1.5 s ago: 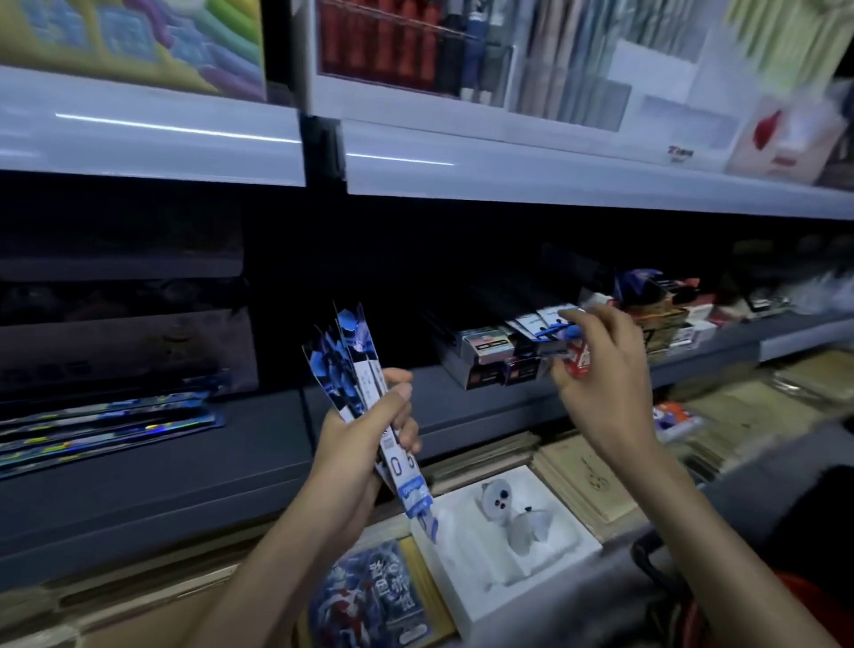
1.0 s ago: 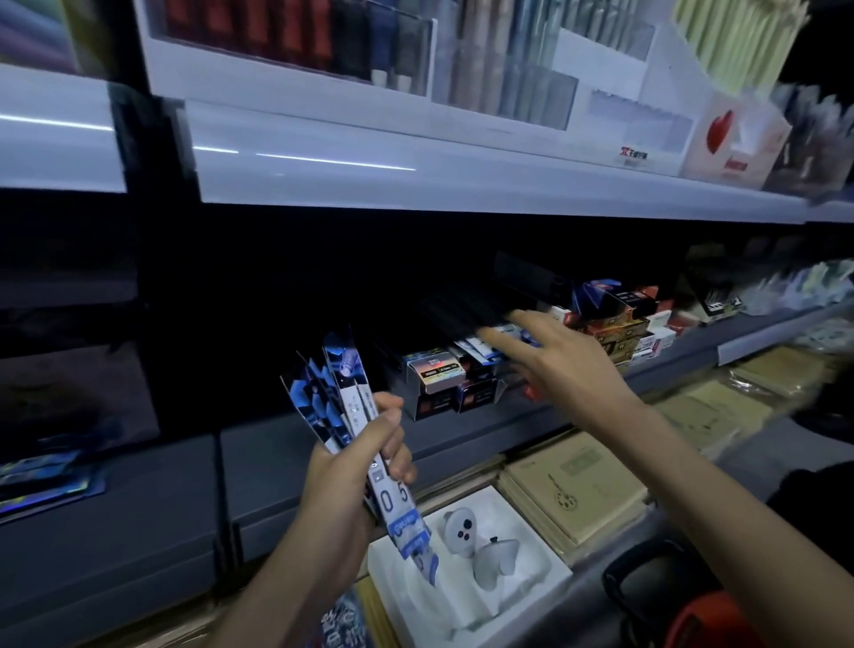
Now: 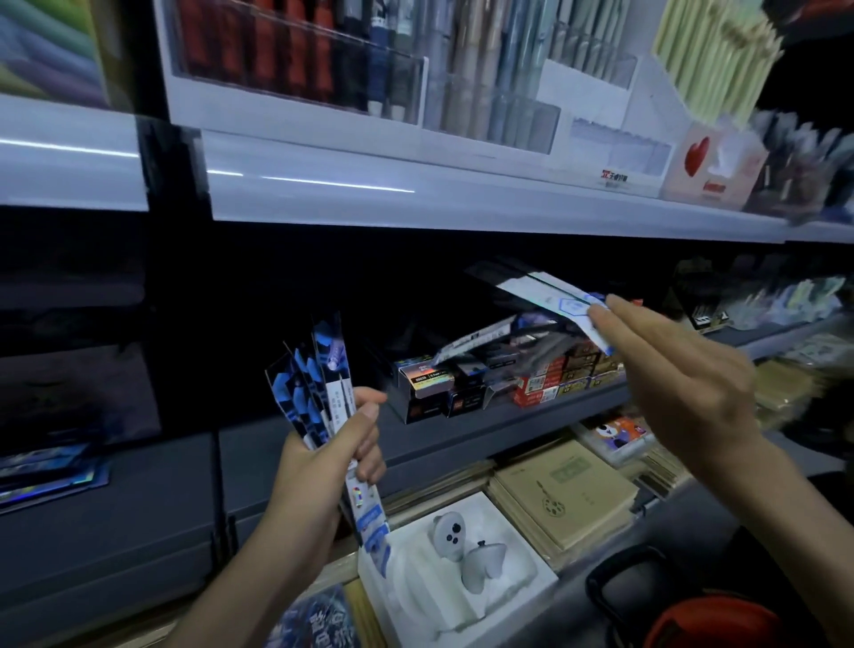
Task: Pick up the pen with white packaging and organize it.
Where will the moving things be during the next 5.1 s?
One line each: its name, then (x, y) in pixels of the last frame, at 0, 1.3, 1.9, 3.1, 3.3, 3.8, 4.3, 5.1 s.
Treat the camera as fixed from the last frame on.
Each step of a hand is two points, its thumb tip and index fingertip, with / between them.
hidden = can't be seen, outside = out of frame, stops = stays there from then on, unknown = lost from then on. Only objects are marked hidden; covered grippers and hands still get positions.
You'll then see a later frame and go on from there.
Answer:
bunch of white and blue pen packs: (336, 428) outside outside outside outside outside (253, 551) (286, 560)
white and blue pen pack: (550, 297) outside hidden hidden hidden hidden hidden hidden
white and blue pen pack: hidden outside outside outside outside outside outside (262, 613)
white and blue pen pack: (474, 341) (474, 341) (474, 341) (474, 341) (474, 341) (474, 341) (474, 341) (457, 359)
left hand: (368, 407)/(381, 406) outside outside outside outside (231, 639)/outside (335, 557)/(349, 578) (345, 517)/(342, 526)
right hand: (634, 329)/(608, 306) (161, 541)/(151, 527) outside outside outside (440, 637)/(426, 631) (446, 502)/(416, 504) (480, 374)/(472, 356)

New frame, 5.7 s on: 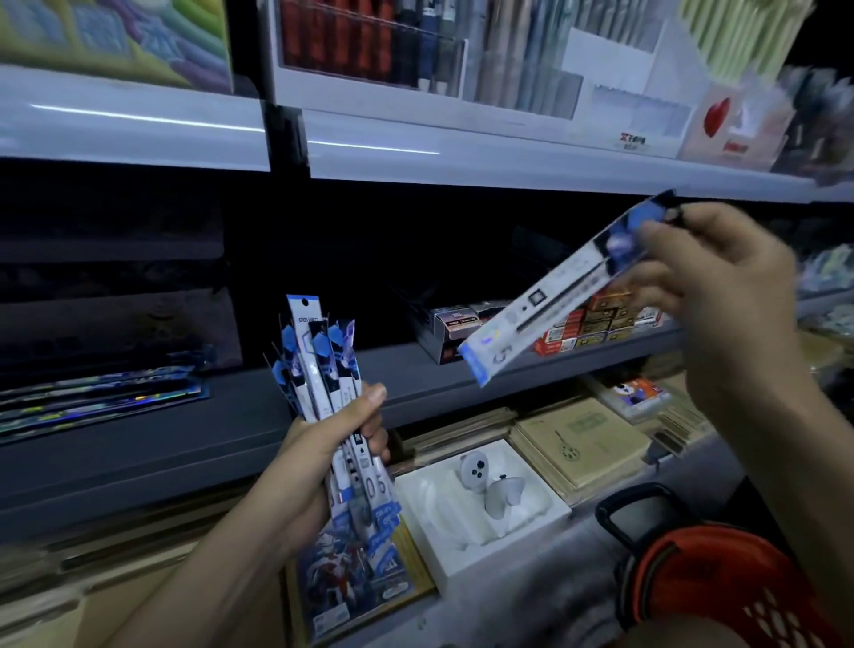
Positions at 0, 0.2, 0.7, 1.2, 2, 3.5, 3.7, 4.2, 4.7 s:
bunch of white and blue pen packs: (340, 421) (330, 423) (325, 447) (311, 443) (267, 465) (322, 300) (345, 294) (360, 297) (323, 354)
white and blue pen pack: (567, 287) (436, 401) (360, 451) (340, 444) hidden hidden hidden hidden hidden
left hand: (390, 391)/(366, 423) (382, 399)/(367, 422) (341, 429)/(332, 435) (316, 420)/(313, 428) (297, 419)/(315, 428) (349, 332)/(333, 315) (356, 337)/(353, 324) (372, 347)/(370, 325) (357, 379)/(359, 368)
right hand: (637, 233)/(638, 229) (478, 323)/(482, 324) (384, 322)/(387, 331) (434, 292)/(432, 291) (405, 391)/(405, 380) (298, 306)/(309, 310) (314, 301)/(325, 296) (314, 324)/(333, 307) (294, 330)/(312, 359)

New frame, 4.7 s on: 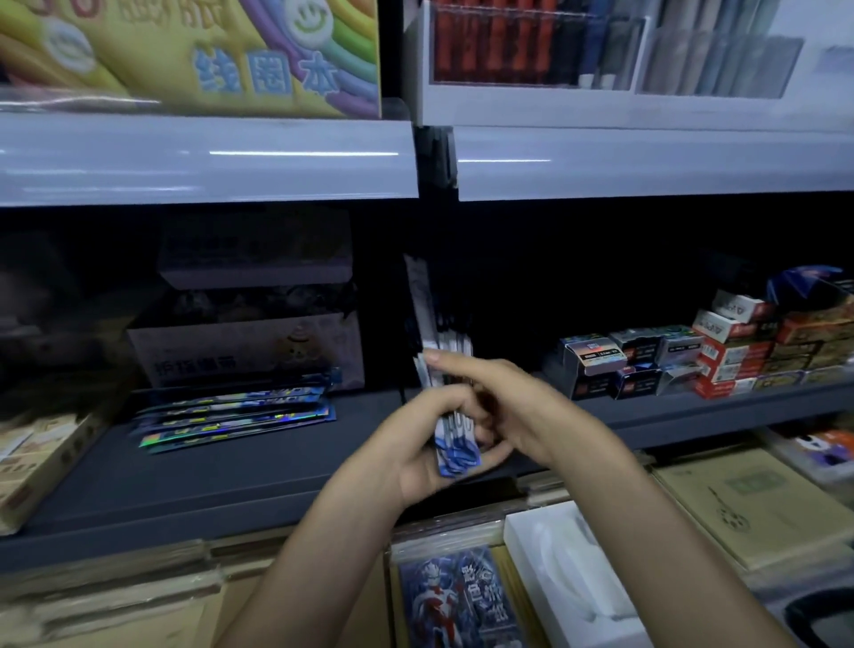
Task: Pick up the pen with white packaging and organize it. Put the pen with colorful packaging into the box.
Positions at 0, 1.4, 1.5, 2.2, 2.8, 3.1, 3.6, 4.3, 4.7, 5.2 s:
bunch of white and blue pen packs: (447, 387) (406, 362) (406, 362) (418, 376) (460, 391) stops
blue and silver pen refill box: (798, 285) (798, 285) (798, 285) (798, 285) (798, 285) (798, 285) (798, 285) (802, 285) outside (784, 335)
left hand: (483, 418)/(487, 406) (413, 387)/(401, 398) (415, 386)/(404, 396) (417, 390)/(384, 363) (508, 402)/(510, 362) (612, 386)/(612, 349) (677, 350)/(662, 324) (626, 378)/(594, 311) (731, 361)/(737, 259) (685, 402)/(692, 309)
right hand: (420, 361)/(434, 390) (377, 353)/(423, 350) (383, 346)/(422, 349) (426, 361)/(437, 364) (515, 363)/(503, 337) (707, 347)/(691, 326) (828, 311)/outside (828, 299)/(852, 282) outside outside

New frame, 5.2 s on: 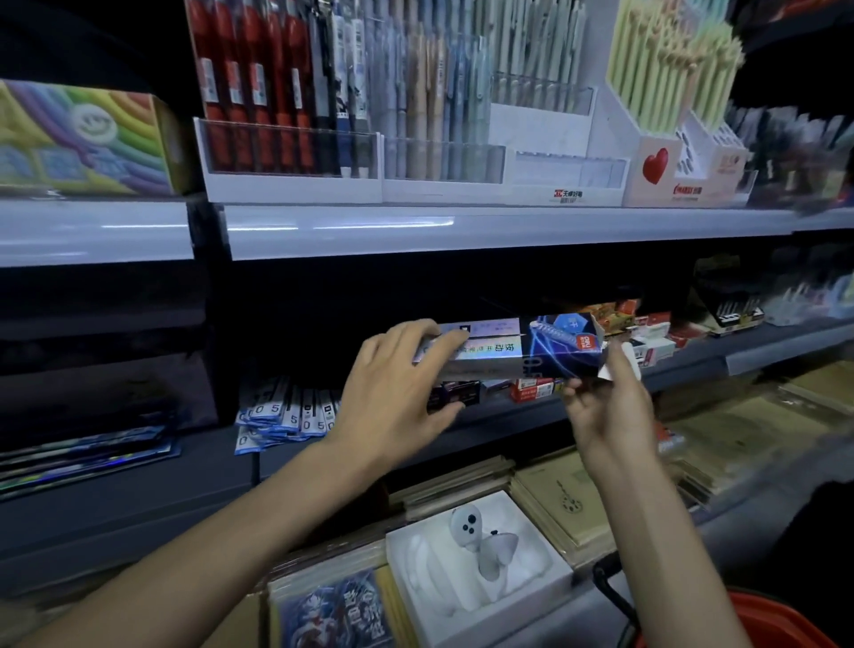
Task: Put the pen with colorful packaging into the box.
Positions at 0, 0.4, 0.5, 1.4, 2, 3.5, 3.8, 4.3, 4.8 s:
blue and silver pen refill box: (514, 347) (577, 307) (584, 306) (544, 311) (524, 312) hidden hidden hidden hidden
holographic pen box: (418, 373) (418, 373) (415, 374) (417, 379) (322, 391) (198, 448) (214, 427) (213, 423) (162, 456)
bunch of colorful holographic pen packs: (83, 461) (83, 461) (83, 461) (83, 461) (83, 461) (83, 461) (124, 450) (98, 488) (101, 541)
left hand: (457, 403)/(454, 332) (403, 382)/(378, 344) (412, 395)/(387, 361) (389, 387)/(399, 369) (259, 379)/(277, 357) (82, 482)/(78, 417) (122, 464)/(90, 418) (134, 508)/(106, 460) (68, 573)/(107, 490)
right hand: (604, 346)/(586, 351) (633, 369)/(615, 359) (634, 371)/(615, 364) (583, 314)/(573, 326) (386, 417)/(405, 340) (152, 500)/(187, 472) (176, 461)/(196, 443) (175, 446)/(196, 427) (94, 476)/(183, 415)

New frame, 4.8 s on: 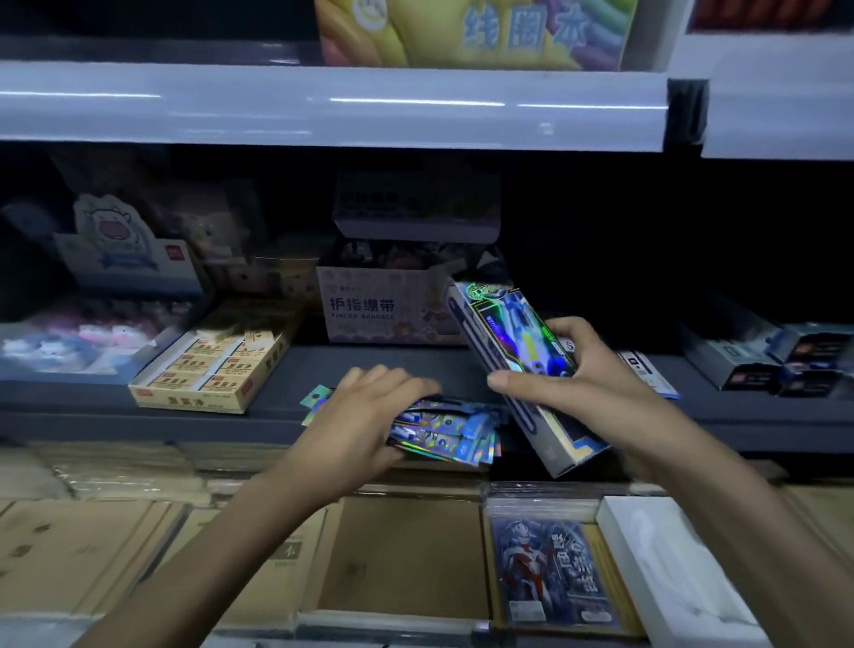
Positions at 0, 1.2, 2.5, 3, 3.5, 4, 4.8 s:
holographic pen box: (527, 374) (391, 354) stops
bunch of colorful holographic pen packs: (407, 425) (274, 329) (371, 443) (408, 533) (439, 394) (492, 391) (460, 317)
left hand: (407, 448)/(439, 388) (302, 304)/(301, 318) (348, 462)/(373, 430) (405, 508)/(416, 497) (483, 469)/(471, 453) (527, 476)/(529, 461) (465, 407)/(437, 380)
right hand: (490, 380)/(524, 335) (348, 309)/(356, 276) (461, 434)/(423, 404) unknown

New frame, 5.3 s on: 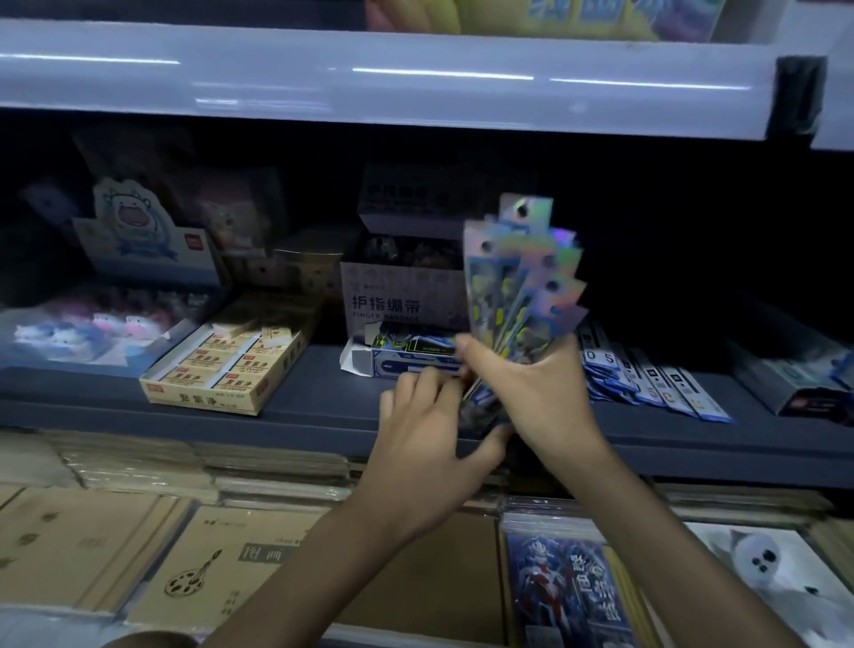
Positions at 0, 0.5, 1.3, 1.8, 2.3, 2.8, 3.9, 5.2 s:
holographic pen box: (420, 354) (420, 354) (416, 409) (458, 436) (452, 407) (454, 378) (474, 376) (474, 376)
bunch of colorful holographic pen packs: (518, 314) (503, 374) (508, 445) (581, 435) (596, 418) (611, 414) (443, 435) (213, 380)
left hand: (506, 427)/(478, 390) (434, 404)/(449, 397) (430, 393)/(444, 467) (460, 420)/(439, 430) (441, 371)/(434, 392) (483, 358)/(465, 392) (481, 380)/(490, 393) (300, 360)/(295, 379)
right hand: (461, 336)/(474, 336) (489, 387)/(498, 358) (490, 442)/(531, 436) (515, 462)/(546, 482) (535, 415)/(554, 439) (552, 412)/(564, 432) (444, 543)/(431, 528) (333, 380)/(291, 400)

